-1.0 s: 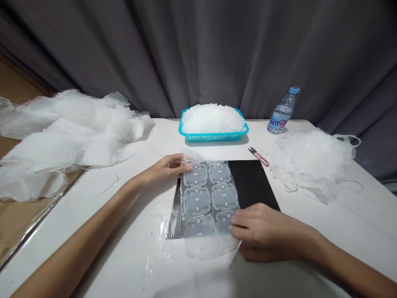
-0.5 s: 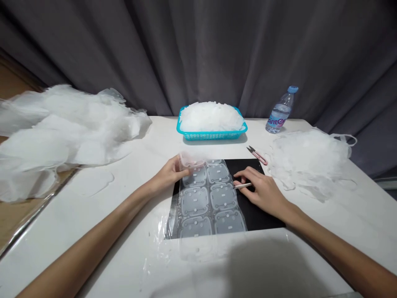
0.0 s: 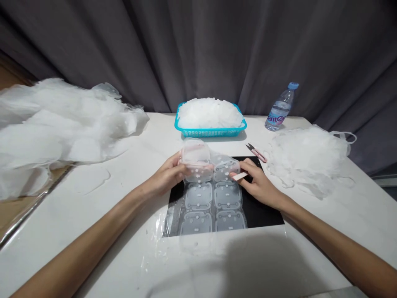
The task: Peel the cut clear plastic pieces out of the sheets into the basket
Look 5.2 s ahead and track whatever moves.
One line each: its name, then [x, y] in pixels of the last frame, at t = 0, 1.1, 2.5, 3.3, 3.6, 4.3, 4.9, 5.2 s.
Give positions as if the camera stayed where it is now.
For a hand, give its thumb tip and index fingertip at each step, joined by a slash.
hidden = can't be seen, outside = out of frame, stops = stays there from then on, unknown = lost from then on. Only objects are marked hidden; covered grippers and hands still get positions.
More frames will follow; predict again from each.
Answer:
clear plastic sheet with cut shapes: [211, 197] [215, 198] [217, 198] [217, 196] [217, 196] [218, 197] [220, 197] [218, 188]
white craft knife: [240, 176] [243, 173] [244, 173] [251, 169] [247, 166] [243, 172] [237, 176] [238, 174]
left hand: [193, 173]/[202, 147] [197, 161]/[196, 151] [194, 162]/[197, 152] [197, 182]/[199, 148] [199, 181]/[199, 149] [196, 202]/[198, 152] [198, 198]/[198, 151] [199, 186]/[195, 145]
right hand: [232, 175]/[229, 179] [240, 171]/[233, 170] [239, 174]/[237, 172] [243, 172]/[245, 161] [237, 178]/[242, 163] [241, 197]/[235, 172] [236, 200]/[229, 175] [236, 191]/[230, 170]

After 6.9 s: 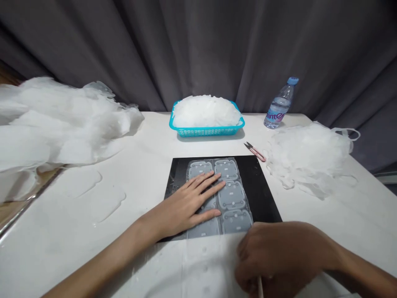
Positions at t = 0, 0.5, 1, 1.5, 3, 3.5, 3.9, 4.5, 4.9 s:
clear plastic sheet with cut shapes: [216, 210] [220, 213] [219, 215] [219, 214] [214, 227] stops
white craft knife: [260, 286] [248, 167] [246, 175] [242, 174] [240, 165] [236, 199] [245, 203] [244, 213] [239, 218]
small translucent plastic piece: [109, 208] hidden hidden hidden [124, 183] [211, 206] [218, 207] [221, 206] [217, 209]
left hand: [219, 217]/[228, 185] [196, 188]/[197, 168] [193, 182]/[187, 178] [197, 186]/[194, 176] [135, 178]/[112, 188] [220, 199]/[212, 195] [220, 210]/[212, 200] [217, 208]/[217, 209] [219, 213]/[221, 212]
right hand: outside/[260, 294] [242, 175]/[240, 173] [240, 178]/[233, 169] [238, 178]/[233, 169] [240, 167]/[236, 165] [225, 197]/[223, 198] [235, 194]/[233, 197] [235, 202]/[235, 207] [226, 212]/[222, 200]

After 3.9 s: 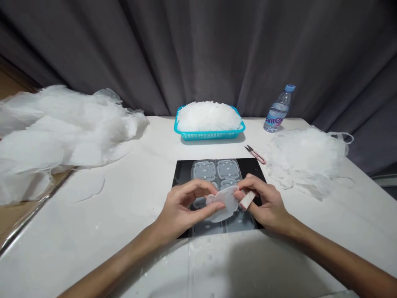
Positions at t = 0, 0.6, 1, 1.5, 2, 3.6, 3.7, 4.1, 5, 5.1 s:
white craft knife: [247, 200] [246, 210] [241, 214] [254, 199] [319, 138] [261, 198] [260, 198] [255, 207] [260, 223] [260, 220]
small translucent plastic piece: [88, 187] [88, 187] [88, 187] [88, 187] [88, 187] hidden [121, 159] [203, 207] [209, 209] [209, 207]
small translucent plastic piece: [223, 204] [225, 203] [221, 205] [225, 216] [231, 204] [231, 197] [233, 197] [229, 198] [230, 207] [229, 209]
left hand: [224, 207]/[217, 198] [221, 205]/[221, 205] [222, 210]/[225, 209] [229, 207]/[228, 211] [226, 195]/[224, 197] unknown
right hand: [237, 193]/[236, 195] [238, 200]/[238, 204] [230, 209]/[226, 198] [246, 183]/[245, 192] [310, 140]/[324, 132] [243, 192]/[237, 187] [242, 192]/[237, 189] [235, 198]/[232, 197] [237, 204]/[232, 204] [236, 202]/[233, 203]

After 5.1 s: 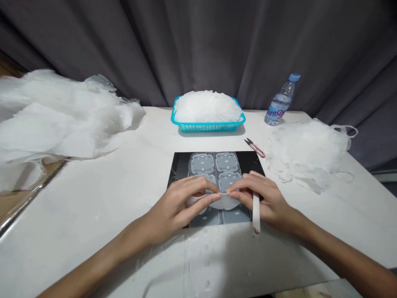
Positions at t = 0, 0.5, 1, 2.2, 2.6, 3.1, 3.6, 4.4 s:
white craft knife: [256, 213] [331, 140] [254, 198] [305, 166] [336, 133] [332, 150] [272, 172] [263, 175]
small translucent plastic piece: [203, 199] [199, 190] [223, 192] [278, 144] hidden hidden hidden hidden
small translucent plastic piece: [225, 201] [338, 112] hidden hidden hidden hidden hidden hidden
left hand: [216, 197]/[218, 199] [206, 178]/[201, 179] [217, 193]/[214, 194] [213, 191]/[219, 181] [219, 206]/[223, 179] [223, 201]/[222, 173] [232, 201]/[233, 164] [232, 196]/[234, 165]
right hand: [232, 195]/[229, 196] [330, 126]/[327, 125] [239, 182]/[235, 166] [287, 144]/[283, 141] [330, 126]/[340, 115] [346, 130]/[314, 121] [246, 173]/[244, 174] [241, 175]/[240, 175]

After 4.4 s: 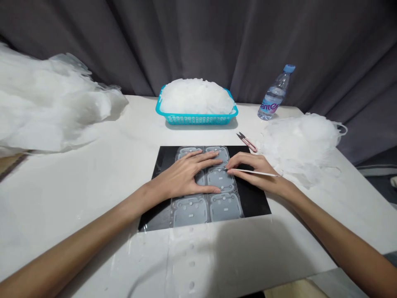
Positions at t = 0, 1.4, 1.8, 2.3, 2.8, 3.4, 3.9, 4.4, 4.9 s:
white craft knife: [253, 172] [248, 170] [247, 169] [246, 169] [248, 170] [252, 172] [242, 179] [244, 171] [248, 180]
left hand: [220, 195]/[224, 161] [221, 186]/[221, 160] [222, 189]/[221, 159] [222, 190]/[221, 159] [221, 189]/[221, 157] [221, 189]/[220, 157] [222, 189]/[221, 155] [220, 187]/[213, 142] [220, 172]/[209, 142]
right hand: [231, 172]/[230, 173] [226, 171]/[223, 170] [226, 171]/[222, 170] [225, 170]/[221, 170] [228, 169]/[225, 170] [230, 171]/[226, 170] [224, 170]/[218, 165] [226, 160]/[220, 159] [225, 168]/[217, 162]

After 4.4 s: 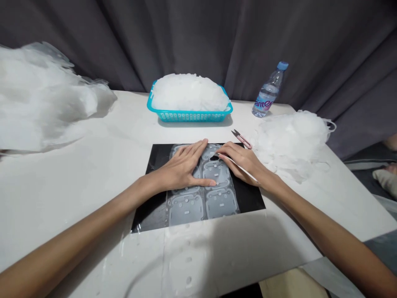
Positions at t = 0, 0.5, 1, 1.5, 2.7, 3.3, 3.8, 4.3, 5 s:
white craft knife: [239, 168] [243, 177] [295, 181] [243, 179] [242, 182] [220, 191] [222, 181] [219, 182] [223, 186]
left hand: [215, 184]/[208, 140] [215, 170]/[203, 140] [206, 161]/[199, 160] [209, 168]/[201, 167] [215, 164]/[209, 167] [210, 157]/[202, 164] [198, 161]/[199, 141] [202, 156]/[197, 140] [216, 165]/[202, 150]
right hand: [221, 158]/[215, 156] [220, 166]/[213, 160] [248, 157]/[232, 164] [219, 167]/[218, 169] [219, 171]/[217, 166] [218, 168]/[206, 164] [217, 162]/[209, 155] [215, 159]/[213, 159] [216, 161]/[217, 164]

